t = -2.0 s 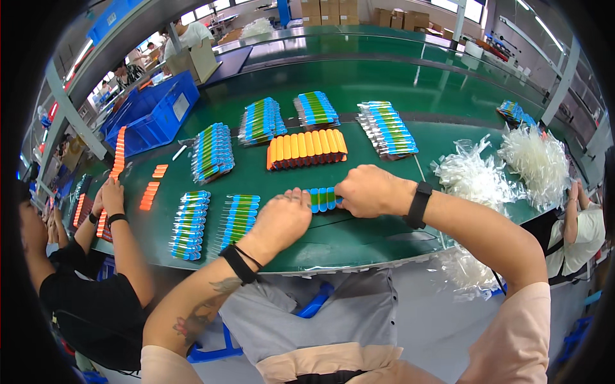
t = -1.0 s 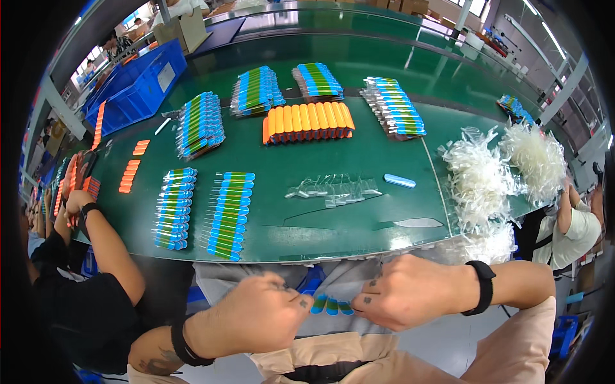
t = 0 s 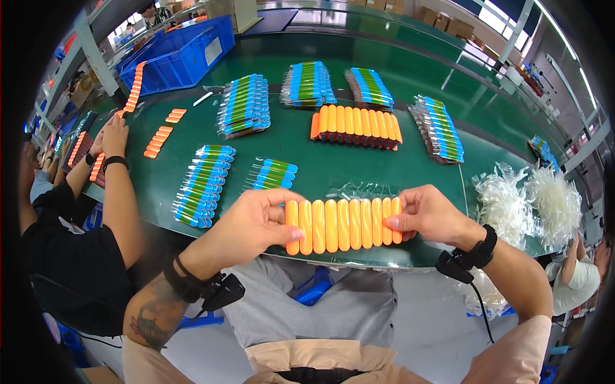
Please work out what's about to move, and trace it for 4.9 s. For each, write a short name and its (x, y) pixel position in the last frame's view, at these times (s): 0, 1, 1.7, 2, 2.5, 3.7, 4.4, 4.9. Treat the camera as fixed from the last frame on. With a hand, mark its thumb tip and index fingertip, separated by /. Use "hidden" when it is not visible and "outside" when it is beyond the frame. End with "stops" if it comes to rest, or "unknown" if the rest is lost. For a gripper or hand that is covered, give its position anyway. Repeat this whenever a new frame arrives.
orange and blue-green strip of sticks: (344, 226) (356, 121) stops
orange and blue-green strip of sticks: (269, 180) (269, 180) (269, 180) (269, 180) (269, 180) (269, 180) (269, 180) (275, 223)
clear plastic film: (363, 191) (363, 191) (376, 209) (343, 183) (375, 193) hidden hidden hidden
left hand: (301, 230)/(308, 208) (326, 141)/(334, 101) (366, 247)/(360, 244) (362, 245)/(356, 240) (364, 241)/(357, 239) (347, 246)/(347, 239) (359, 258)/(355, 251) (301, 312)/(300, 304)
right hand: (385, 220)/(391, 222) (387, 147)/(380, 112) (342, 205)/(347, 187) (345, 185)/(351, 182) (360, 174)/(366, 173) (523, 202)/(513, 224) (339, 265)/(333, 235) (287, 266)/(276, 249)

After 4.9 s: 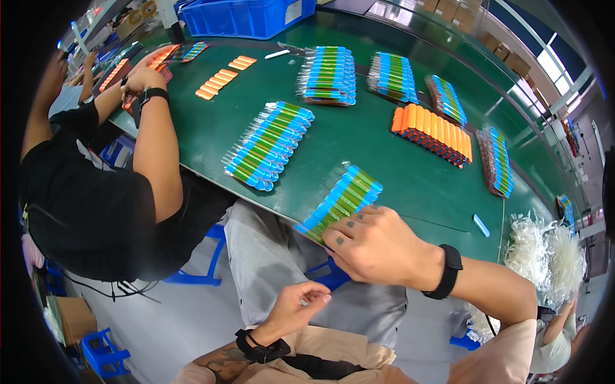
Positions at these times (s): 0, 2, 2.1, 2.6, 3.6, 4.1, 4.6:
orange and blue-green strip of sticks: (339, 204) (425, 209) (426, 209) (430, 206) (431, 206) (427, 212) (428, 207)
small blue flat stick: (480, 226) (480, 224) (476, 225) (462, 202) (458, 199) (456, 198) (453, 197)
left hand: (329, 300)/(329, 291) (391, 219)/(396, 188) (392, 218)/(397, 187) (398, 213)/(404, 193) (391, 213)/(401, 193) stops
right hand: (341, 252)/(335, 231) (475, 230)/(483, 219) (474, 230)/(484, 225) (458, 203)/(465, 202) (460, 201)/(468, 204) (399, 175)/(412, 178) (455, 198)/(464, 202)

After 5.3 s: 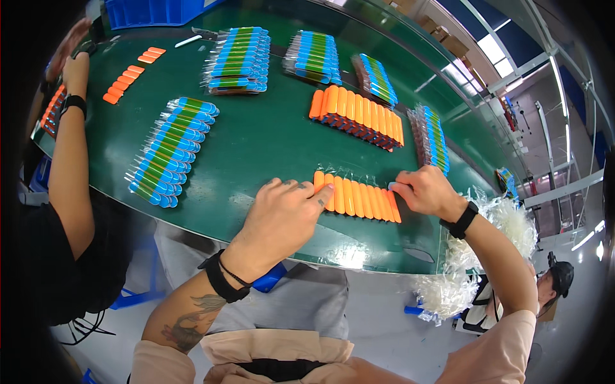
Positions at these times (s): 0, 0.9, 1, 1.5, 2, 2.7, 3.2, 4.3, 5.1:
orange and blue-green strip of sticks: (357, 198) (356, 199) (358, 198) (360, 198) (345, 194) (330, 160) (336, 156) (340, 162) (344, 160)
small blue flat stick: (393, 186) (404, 192) (410, 198) (401, 191) (404, 173) hidden hidden hidden hidden
left hand: (314, 204)/(329, 187) (312, 206)/(325, 186) (312, 205)/(325, 184) (314, 208)/(327, 185) (311, 209)/(323, 185) (320, 208)/(319, 185) (323, 212)/(318, 193) stops
right hand: (392, 185)/(403, 188) (401, 191)/(411, 194) (411, 198)/(420, 202) (403, 190)/(414, 187) (335, 211)/(335, 181) (322, 169)/(325, 163) (320, 175)/(327, 167) (329, 181)/(343, 166) (338, 176)/(350, 156)

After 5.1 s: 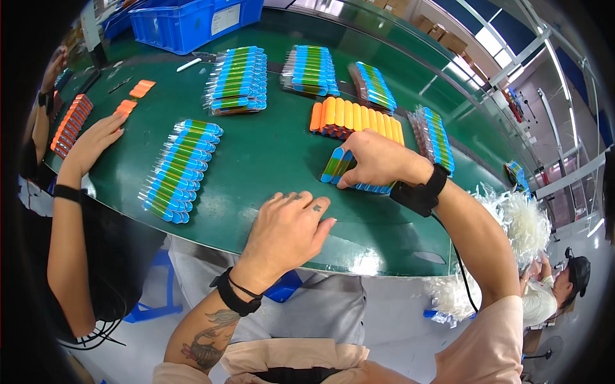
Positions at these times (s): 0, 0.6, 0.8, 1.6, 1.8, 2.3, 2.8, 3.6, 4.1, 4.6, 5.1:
right hand: (342, 186)/(352, 165) (342, 189)/(342, 168) (343, 189)/(341, 167) (343, 192)/(336, 166) (342, 187)/(341, 167) (339, 192)/(341, 172) (339, 192)/(345, 172) (344, 198)/(345, 178) (339, 187)/(342, 171) (333, 189)/(340, 171) (340, 197)/(346, 175)

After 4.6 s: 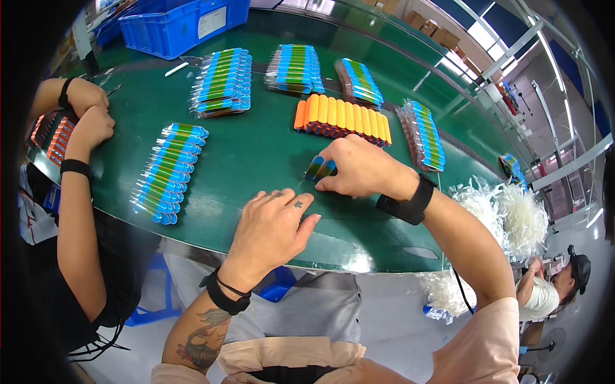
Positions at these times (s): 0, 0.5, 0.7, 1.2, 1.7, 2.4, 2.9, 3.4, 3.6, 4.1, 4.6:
orange and blue-green strip of sticks: (327, 169) (328, 169) (339, 165) (347, 165) (349, 165) (349, 169) (351, 169) (352, 171) (347, 172) (346, 176) (352, 174)
left hand: (314, 218)/(308, 201) (313, 218)/(307, 201) (316, 218)/(310, 201) (315, 218)/(309, 201) (313, 218)/(309, 201) (313, 218)/(307, 201) (313, 218)/(307, 202) (313, 217)/(308, 199) (309, 217)/(304, 199) (310, 217)/(305, 199) (325, 179)/(326, 137)
right hand: (319, 186)/(326, 168) (326, 194)/(332, 171) (337, 180)/(337, 164) (345, 184)/(350, 166) (349, 183)/(357, 166) (354, 190)/(362, 172) (357, 189)/(369, 179) (355, 163)/(375, 177) (348, 147)/(373, 170) (342, 166)/(362, 164) (350, 190)/(359, 158)

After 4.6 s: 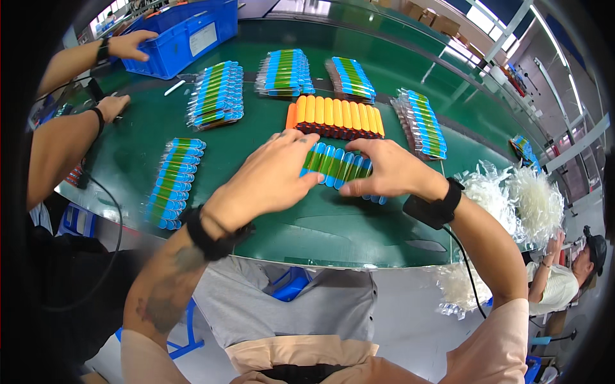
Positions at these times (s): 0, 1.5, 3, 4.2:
orange and blue-green strip of sticks: (343, 169) (338, 182) (333, 304) (337, 304)
left hand: (315, 176)/(313, 136) (304, 191)/(315, 171) (288, 295)/(292, 315) (296, 317)/(303, 281)
right hand: (343, 186)/(351, 153) (373, 192)/(376, 188) (378, 287)/(378, 289) (382, 305)/(376, 290)

